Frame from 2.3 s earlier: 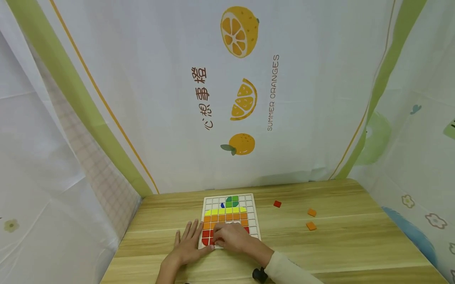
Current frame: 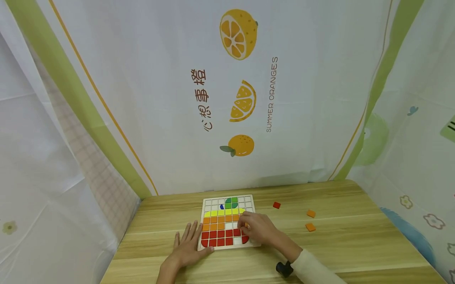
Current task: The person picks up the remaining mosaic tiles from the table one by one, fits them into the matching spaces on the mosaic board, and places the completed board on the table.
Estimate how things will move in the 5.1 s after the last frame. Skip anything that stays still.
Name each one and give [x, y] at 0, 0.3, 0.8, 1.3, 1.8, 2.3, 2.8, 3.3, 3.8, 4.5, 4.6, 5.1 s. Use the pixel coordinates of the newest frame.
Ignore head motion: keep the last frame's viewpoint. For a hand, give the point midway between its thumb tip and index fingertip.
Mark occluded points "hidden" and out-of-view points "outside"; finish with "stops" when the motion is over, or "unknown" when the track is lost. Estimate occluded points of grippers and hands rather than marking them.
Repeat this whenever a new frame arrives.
red square tile: [277, 205] [277, 205] [277, 205] [276, 205] [276, 205] [276, 204] [276, 205] [276, 205] [277, 206] [271, 208] [269, 208] [265, 211]
right hand: [237, 230] [245, 227] [256, 221] [265, 215] [273, 210] [273, 208] [274, 209] [274, 209] [274, 210] [268, 213] [267, 213] [262, 215]

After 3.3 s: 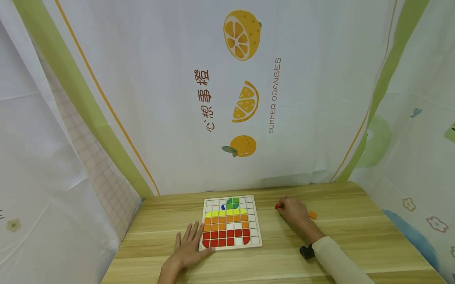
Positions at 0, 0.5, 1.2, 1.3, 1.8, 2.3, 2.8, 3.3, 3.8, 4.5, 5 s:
red square tile: [278, 206] [278, 207] [272, 209] [271, 209] [267, 211] [260, 216] [253, 221] [245, 231] [239, 240] stops
right hand: [276, 210] [276, 210] [269, 213] [268, 214] [264, 216] [258, 220] [252, 226] [241, 235] [236, 245] [237, 245] [241, 243]

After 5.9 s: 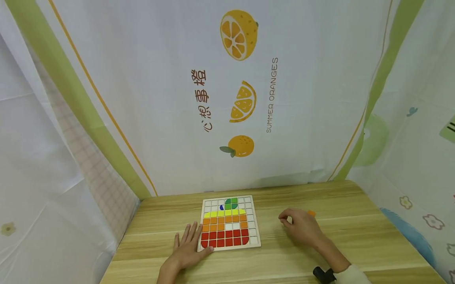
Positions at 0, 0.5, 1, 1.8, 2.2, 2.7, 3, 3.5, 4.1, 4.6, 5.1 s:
orange square tile: [311, 212] [311, 212] [311, 214] [310, 215] [310, 215] [307, 216] [302, 215] [289, 214] [273, 215] [254, 218] [243, 222]
right hand: [277, 222] [299, 215] [308, 215] [308, 219] [308, 219] [305, 220] [299, 220] [288, 220] [273, 220] [254, 223] [242, 225]

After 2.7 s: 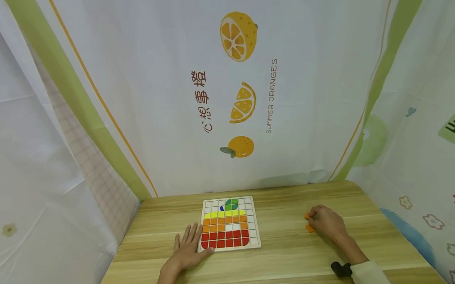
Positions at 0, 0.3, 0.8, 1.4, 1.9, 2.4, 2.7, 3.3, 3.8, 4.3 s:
orange square tile: [307, 216] [302, 216] [290, 215] [273, 215] [254, 219] [243, 222] [238, 224] [230, 227] stops
right hand: [306, 220] [299, 220] [288, 220] [273, 220] [254, 224] [242, 226] [237, 227] [229, 230] stops

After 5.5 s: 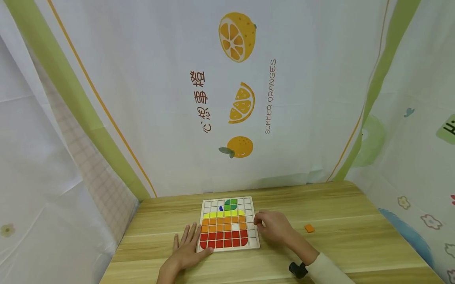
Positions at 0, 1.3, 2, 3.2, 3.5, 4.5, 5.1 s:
orange square tile: [309, 228] [309, 228] [308, 228] [299, 227] [293, 226] [264, 224] [250, 225]
right hand: [254, 226] [306, 231] [305, 233] [295, 230] [289, 229] [261, 227] [247, 228]

